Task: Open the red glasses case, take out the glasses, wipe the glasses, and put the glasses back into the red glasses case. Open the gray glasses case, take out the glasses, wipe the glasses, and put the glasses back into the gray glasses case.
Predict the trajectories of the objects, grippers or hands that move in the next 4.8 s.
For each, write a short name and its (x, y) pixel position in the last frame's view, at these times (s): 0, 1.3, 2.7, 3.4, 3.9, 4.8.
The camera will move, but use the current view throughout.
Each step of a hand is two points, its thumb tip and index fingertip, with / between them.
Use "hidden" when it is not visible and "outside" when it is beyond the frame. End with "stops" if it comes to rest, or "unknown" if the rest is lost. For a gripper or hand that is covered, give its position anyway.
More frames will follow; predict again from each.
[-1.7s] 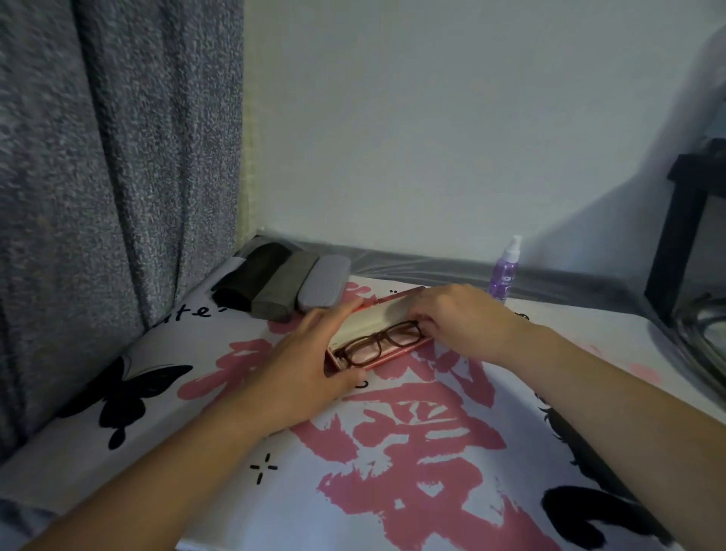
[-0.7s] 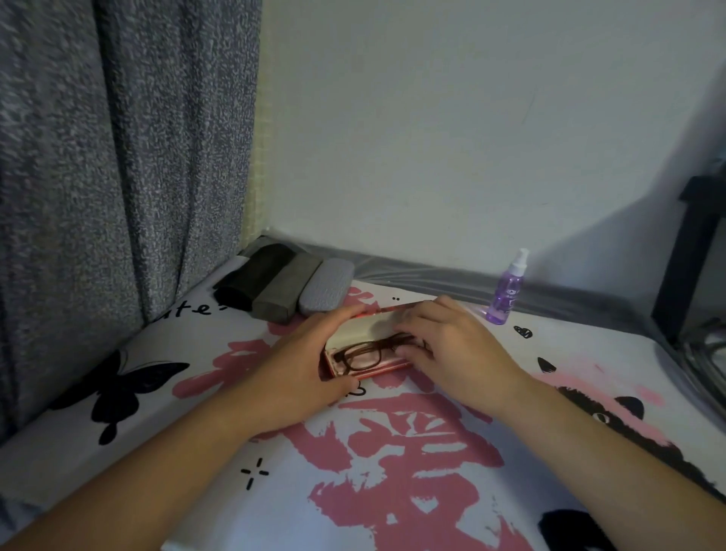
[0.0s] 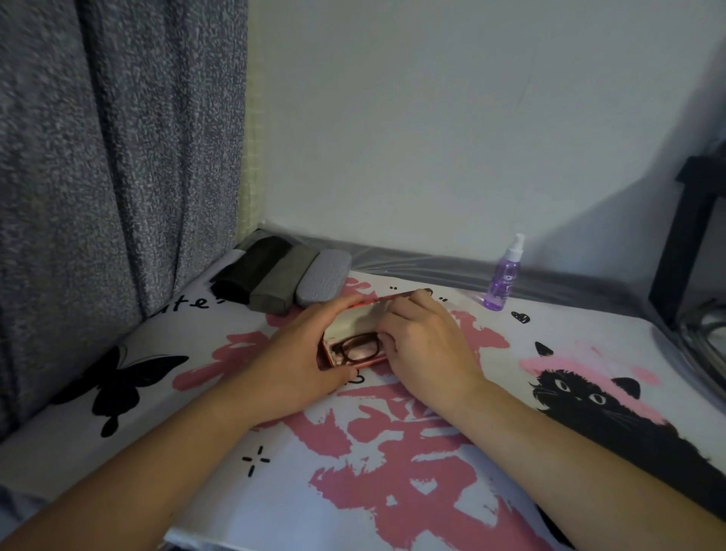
red glasses case: (363, 336) (505, 381) (645, 316) stops
light gray oval glasses case: (323, 277) (323, 277) (360, 270) (416, 341) (427, 342) (323, 306)
left hand: (354, 369)/(365, 294) (384, 374)/(408, 332) (364, 296)/(355, 273) (399, 366)/(416, 318) (410, 365)/(417, 317) (328, 348)/(285, 270)
right hand: (391, 330)/(380, 332) (497, 408)/(505, 347) (452, 336)/(441, 344) (421, 358)/(414, 317) (440, 352)/(429, 313) (429, 328)/(423, 295)

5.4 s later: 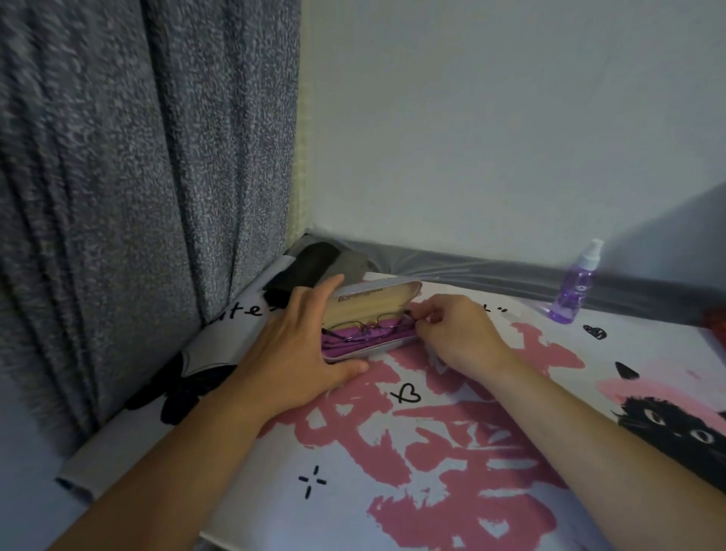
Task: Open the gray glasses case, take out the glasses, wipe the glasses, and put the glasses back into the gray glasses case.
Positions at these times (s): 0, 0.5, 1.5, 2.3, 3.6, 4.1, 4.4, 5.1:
light gray oval glasses case: (366, 320) (368, 315) (376, 323) (370, 320) (362, 314) (388, 312) stops
thin wire-framed glasses: (368, 327) (428, 306) (633, 384) (582, 405) stops
purple cleaning cloth: (365, 336) (365, 336) (365, 336) (365, 336) (421, 300) (548, 332) (537, 328) (472, 380)
left hand: (369, 367)/(341, 272) (372, 352)/(349, 276) (532, 368)/(526, 384) (350, 304)/(341, 287) (354, 326)/(352, 269) (525, 338)/(518, 314) (519, 322)/(517, 297) (497, 303)/(504, 320)
right hand: (424, 322)/(410, 321) (489, 275)/(476, 280) (699, 395)/(682, 400) (495, 317)/(483, 328) (464, 280)/(473, 281) (531, 282)/(542, 282) (542, 306)/(522, 276) (514, 302)/(515, 320)

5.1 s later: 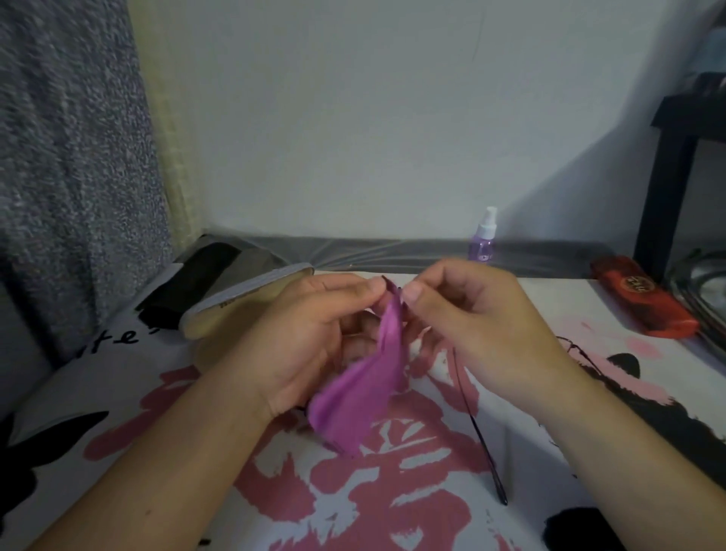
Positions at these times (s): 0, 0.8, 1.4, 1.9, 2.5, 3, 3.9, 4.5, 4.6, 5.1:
thin wire-framed glasses: (476, 392) (476, 392) (476, 392) (476, 392) (476, 392) (517, 351) (420, 308) (412, 286) (416, 288) (414, 298)
purple cleaning cloth: (365, 384) (376, 388) (386, 386) (391, 336) (360, 400) stops
purple spray bottle: (484, 239) (484, 239) (484, 239) (484, 239) (484, 239) (484, 239) (482, 251) (522, 302) (492, 344) (469, 377)
left hand: (387, 290)/(399, 307) (388, 309)/(399, 315) (395, 315)/(402, 314) (352, 269)/(364, 272) (329, 267)/(351, 267) (435, 370)/(470, 347) (359, 276)/(366, 262) (349, 276)/(355, 258) (354, 277)/(360, 259) (361, 286)/(370, 268)
right hand: (406, 286)/(409, 306) (400, 314)/(395, 294) (403, 323)/(399, 285) (420, 309)/(415, 261) (466, 300)/(436, 282) (569, 309)/(565, 318) (492, 213)/(487, 210) (529, 241)/(506, 243) (483, 271)/(458, 284) (441, 315)/(412, 330)

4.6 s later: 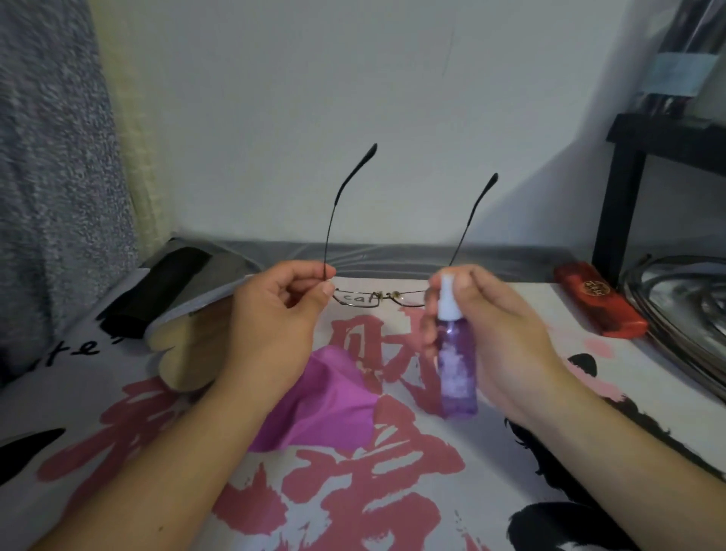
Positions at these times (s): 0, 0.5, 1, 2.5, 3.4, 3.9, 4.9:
thin wire-framed glasses: (386, 298) (383, 308) (391, 316) (415, 343) (411, 340) (413, 353) outside
purple spray bottle: (456, 352) (432, 385) (462, 354) (475, 379) hidden hidden hidden
left hand: (327, 284)/(333, 267) (334, 293)/(343, 276) (346, 297)/(353, 281) (375, 320)/(382, 308) (360, 312)/(374, 299) (356, 333)/(362, 321) (388, 521)/(396, 507)
right hand: (452, 278)/(428, 291) (411, 322)/(383, 337) (465, 268)/(435, 318) (431, 294)/(447, 375) (481, 293)/(503, 334) (445, 280)/(474, 340) outside

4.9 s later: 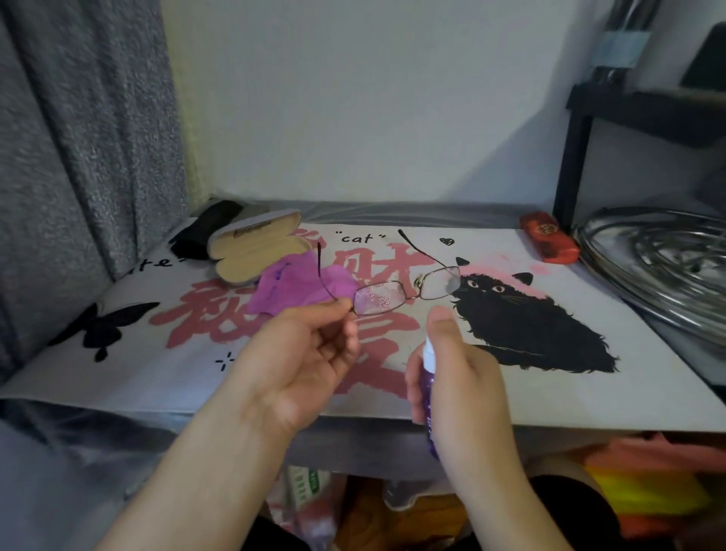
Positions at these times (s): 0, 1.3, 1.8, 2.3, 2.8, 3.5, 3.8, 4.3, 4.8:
thin wire-framed glasses: (408, 289) (342, 310) (334, 303) (326, 325) (334, 325) (398, 268) (394, 278) stops
purple cleaning cloth: (299, 285) (299, 285) (299, 285) (307, 274) (344, 238) (366, 244) (360, 263) (352, 270) (355, 270)
purple spray bottle: (432, 392) (507, 224) (470, 206) (459, 204) stops
left hand: (356, 310)/(361, 305) (289, 306)/(293, 291) (282, 296)/(284, 278) (280, 292)/(282, 278) (291, 285)/(295, 271) (367, 232)/(373, 216) (368, 239)/(375, 227) (363, 237)/(372, 228) (369, 238)/(372, 230)
right hand: (435, 303)/(410, 387) (491, 224)/(497, 210) (456, 219)/(465, 209) (346, 302)/(340, 285) (370, 221)/(374, 228) (372, 243)/(373, 230) (363, 256)/(364, 266) (356, 251)/(357, 267) (357, 262)/(354, 270)

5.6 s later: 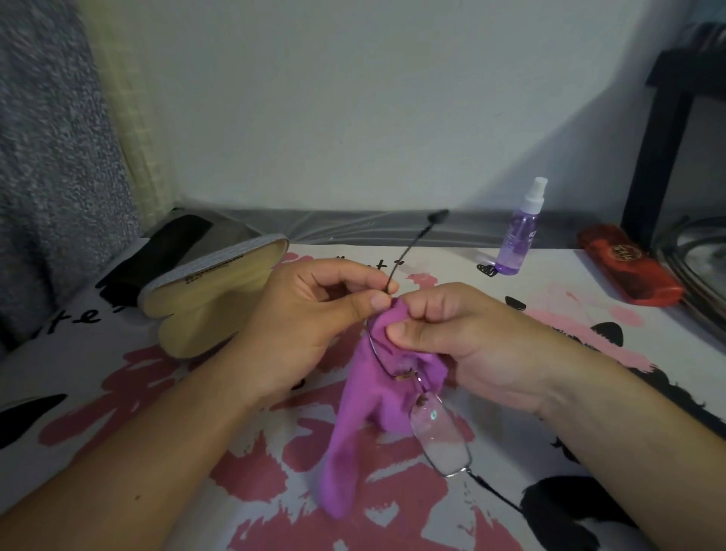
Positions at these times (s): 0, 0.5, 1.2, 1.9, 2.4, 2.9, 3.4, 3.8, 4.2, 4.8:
thin wire-framed glasses: (420, 384) (410, 404) (411, 401) (405, 403) (413, 425) (427, 371) (404, 341) (393, 322) (387, 306) (383, 311)
purple cleaning cloth: (374, 390) (365, 404) (374, 409) (358, 412) (367, 425) (370, 380) (489, 253) (470, 332) (446, 345) (432, 370)
left hand: (387, 301)/(396, 284) (390, 314)/(399, 299) (388, 306)/(400, 293) (388, 316)/(397, 304) (402, 327)/(414, 311) (385, 287)/(392, 274) (357, 266)/(368, 248) (340, 253)/(347, 235) (323, 238)/(332, 224) (325, 240)/(331, 223)
right hand: (378, 348)/(375, 353) (392, 383)/(365, 376) (364, 373)/(361, 359) (385, 387)/(356, 373) (394, 423)/(351, 388) (372, 322)/(359, 323) (479, 237)/(479, 232) (443, 290)/(415, 248) (417, 278)/(406, 301) (396, 348)/(390, 356)

